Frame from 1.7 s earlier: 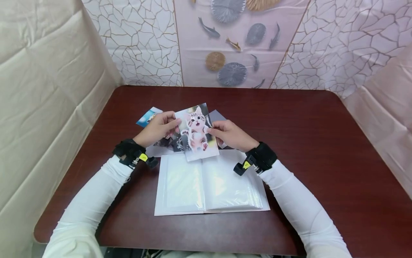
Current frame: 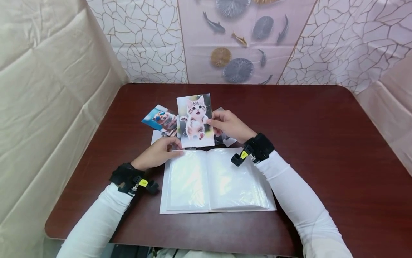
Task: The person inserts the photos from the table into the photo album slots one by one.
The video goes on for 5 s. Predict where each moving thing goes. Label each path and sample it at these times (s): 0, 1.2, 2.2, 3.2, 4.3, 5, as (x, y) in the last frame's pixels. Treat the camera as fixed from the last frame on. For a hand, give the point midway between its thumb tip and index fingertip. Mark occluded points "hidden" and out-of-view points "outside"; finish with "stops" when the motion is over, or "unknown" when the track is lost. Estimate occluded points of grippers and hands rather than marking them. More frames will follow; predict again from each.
right hand: (212, 124) (217, 127) (221, 124) (220, 126) (217, 126) (216, 126)

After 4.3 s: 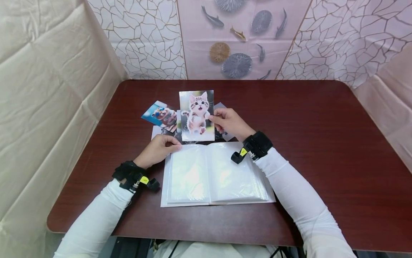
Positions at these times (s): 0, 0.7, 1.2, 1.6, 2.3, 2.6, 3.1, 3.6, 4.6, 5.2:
kitten photo: (197, 116) (197, 116) (198, 115) (198, 116) (199, 116) (197, 117) (195, 116) (193, 115) (187, 120) (188, 121)
left hand: (186, 147) (189, 148) (187, 146) (186, 147) (187, 150) (185, 149) (186, 151) (184, 149) (182, 141) (181, 138)
right hand: (216, 121) (216, 121) (217, 121) (217, 121) (217, 121) (216, 121) (213, 122) (212, 120) (206, 124) (207, 125)

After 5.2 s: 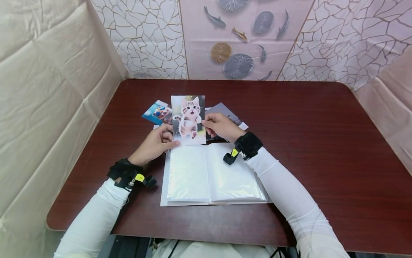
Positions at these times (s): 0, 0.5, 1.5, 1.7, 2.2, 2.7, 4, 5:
kitten photo: (189, 120) (189, 119) (190, 124) (190, 124) (190, 124) (191, 125) (191, 130) (191, 140)
right hand: (208, 125) (208, 124) (206, 120) (208, 109) (206, 110) (206, 109) (206, 114) (205, 121)

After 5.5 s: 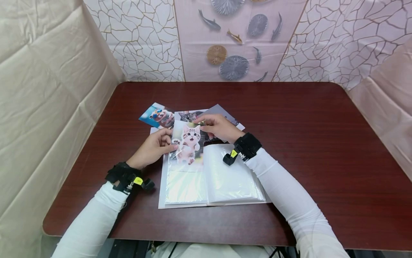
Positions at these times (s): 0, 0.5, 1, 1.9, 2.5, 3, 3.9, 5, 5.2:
kitten photo: (187, 145) (187, 151) (187, 154) (187, 162) (186, 169) (186, 173) stops
succulent plant photo: (207, 136) (207, 136) (207, 136) (207, 136) (207, 136) (207, 136) (207, 136) (217, 132) (214, 130)
left hand: (181, 141) (181, 140) (182, 136) (183, 141) (183, 144) (183, 146) (183, 150) (184, 133) (187, 126)
right hand: (201, 126) (200, 129) (200, 133) (199, 140) (199, 146) (199, 149) (202, 149) (231, 146) (231, 145)

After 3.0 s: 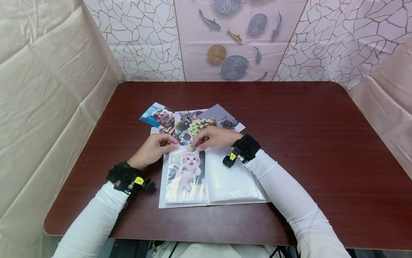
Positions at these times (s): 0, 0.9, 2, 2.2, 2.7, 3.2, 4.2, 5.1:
succulent plant photo: (194, 129) (194, 129) (201, 132) (200, 131) (199, 131) (193, 119) (197, 118) (202, 122)
left hand: (183, 145) (183, 149) (184, 132) (187, 126) (186, 128) (180, 117) (191, 118) (190, 115)
right hand: (199, 149) (203, 148) (231, 146) (232, 145) (228, 138) (228, 137) (229, 135) (228, 140)

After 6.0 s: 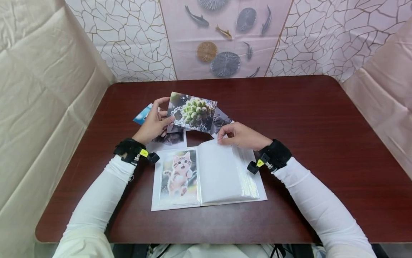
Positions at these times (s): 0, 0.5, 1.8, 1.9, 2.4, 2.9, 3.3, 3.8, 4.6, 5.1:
succulent plant photo: (192, 113) (189, 121) (205, 119) (207, 119) (208, 118) (207, 119) (209, 119) (208, 116) (208, 119) (209, 122)
left hand: (177, 108) (179, 106) (196, 102) (196, 106) (199, 119) (200, 123) (199, 112) stops
right hand: (223, 142) (223, 142) (226, 136) (226, 135) (227, 131) stops

